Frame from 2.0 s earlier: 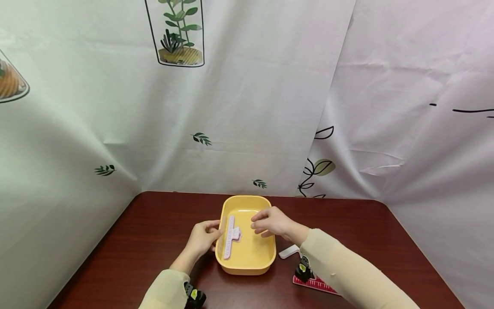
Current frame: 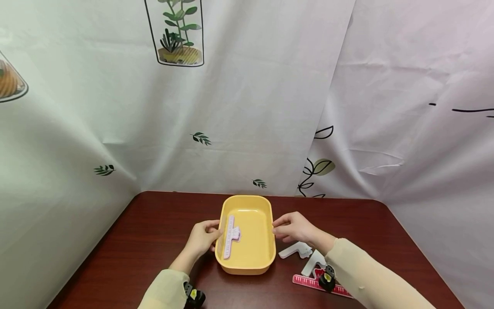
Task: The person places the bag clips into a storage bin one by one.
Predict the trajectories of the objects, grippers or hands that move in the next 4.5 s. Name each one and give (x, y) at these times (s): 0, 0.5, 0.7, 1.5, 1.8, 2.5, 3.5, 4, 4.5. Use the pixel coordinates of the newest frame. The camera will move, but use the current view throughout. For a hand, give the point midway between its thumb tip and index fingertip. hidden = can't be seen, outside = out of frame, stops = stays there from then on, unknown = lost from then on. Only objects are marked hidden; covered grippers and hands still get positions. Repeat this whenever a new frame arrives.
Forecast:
blue piano-pattern bag clip with white back: (299, 247) (299, 247) (299, 247) (299, 247) (297, 246) (296, 247) (294, 244) (296, 239) (296, 235)
right hand: (270, 232) (275, 234) (277, 236) (290, 245) (295, 250) (300, 257) (293, 247) (293, 238) (292, 234)

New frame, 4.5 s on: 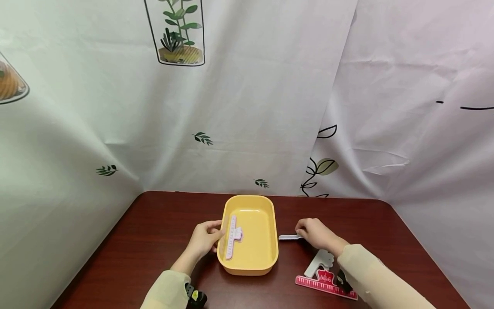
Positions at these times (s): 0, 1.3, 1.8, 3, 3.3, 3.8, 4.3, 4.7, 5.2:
blue piano-pattern bag clip with white back: (298, 237) (296, 235) (297, 232) (296, 232) (294, 232) (288, 228) (285, 226) (283, 225) (281, 227)
right hand: (295, 235) (297, 225) (297, 225) (297, 225) (296, 224) (293, 221) (289, 221) (286, 220) (285, 219)

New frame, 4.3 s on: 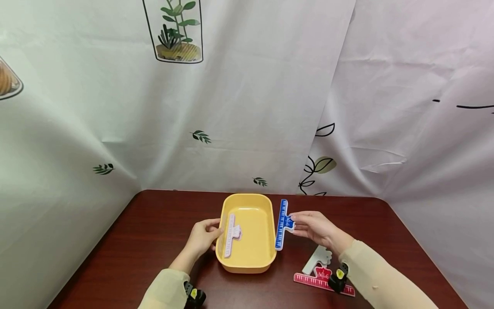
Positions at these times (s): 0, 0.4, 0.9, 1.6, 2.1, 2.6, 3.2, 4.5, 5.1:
blue piano-pattern bag clip with white back: (283, 224) (282, 223) (279, 225) (274, 225) (268, 225) (262, 226) (254, 228) (245, 233) (245, 237)
right hand: (288, 219) (285, 219) (283, 217) (277, 218) (271, 219) (266, 221) (258, 224) (248, 230) (248, 233)

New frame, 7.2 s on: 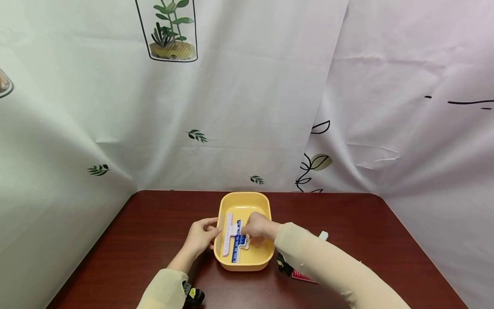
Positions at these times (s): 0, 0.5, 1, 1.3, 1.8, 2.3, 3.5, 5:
right hand: (239, 238) (240, 235) (243, 232) (244, 231) (245, 230) (247, 229) (255, 232) (268, 235)

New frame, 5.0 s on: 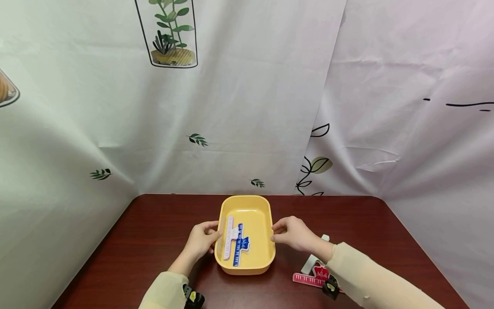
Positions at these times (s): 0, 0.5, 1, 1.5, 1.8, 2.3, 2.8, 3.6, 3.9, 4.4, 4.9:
right hand: (268, 238) (272, 240) (276, 243) (282, 244) (288, 245) (295, 249) (301, 258) (312, 273) (315, 278) (323, 279) (324, 282)

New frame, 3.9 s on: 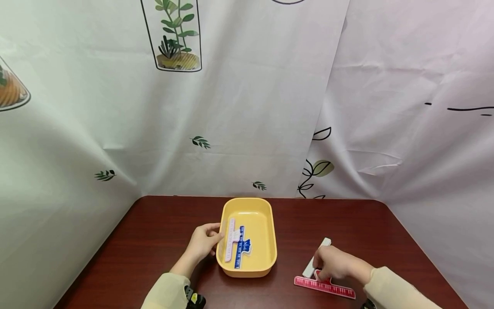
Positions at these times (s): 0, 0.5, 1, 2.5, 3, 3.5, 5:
red piano-pattern bag clip: (323, 285) (324, 288) (326, 291) (318, 282) (316, 279) (312, 273) (302, 256)
right hand: (317, 280) (325, 281) (326, 284) (318, 277) (315, 272) (312, 267) (305, 254)

